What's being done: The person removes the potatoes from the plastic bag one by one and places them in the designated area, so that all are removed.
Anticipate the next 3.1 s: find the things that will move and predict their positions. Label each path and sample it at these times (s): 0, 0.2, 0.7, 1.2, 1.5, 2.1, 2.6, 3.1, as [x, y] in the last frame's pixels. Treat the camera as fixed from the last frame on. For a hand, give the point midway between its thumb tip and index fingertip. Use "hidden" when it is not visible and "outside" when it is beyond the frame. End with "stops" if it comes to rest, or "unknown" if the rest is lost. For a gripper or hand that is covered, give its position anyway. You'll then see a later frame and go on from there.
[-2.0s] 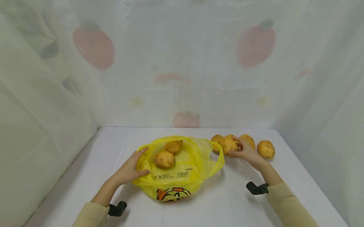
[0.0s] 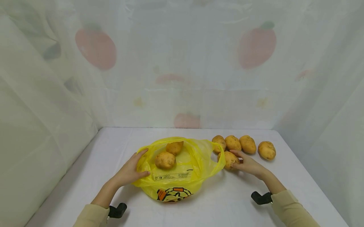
right hand: [228, 159] [228, 158] [229, 157] [231, 148] [229, 143] [222, 140] [211, 140] unknown

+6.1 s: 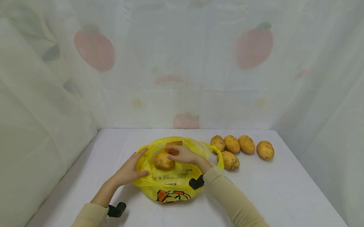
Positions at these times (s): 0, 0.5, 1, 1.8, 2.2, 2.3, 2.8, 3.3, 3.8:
oval yellow potato: [164, 161] [164, 161] [162, 161] [163, 162] [164, 162] [165, 161] [169, 161] [172, 157] hidden
right hand: [162, 154] [159, 157] [157, 160] [157, 160] [159, 160] [160, 160] [164, 160] [166, 156] unknown

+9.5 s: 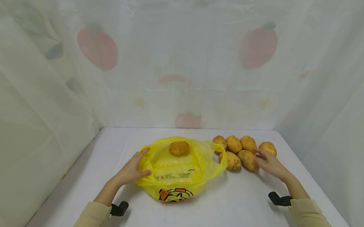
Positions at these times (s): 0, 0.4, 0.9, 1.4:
right hand: [250, 154] [249, 149] [243, 144] unknown

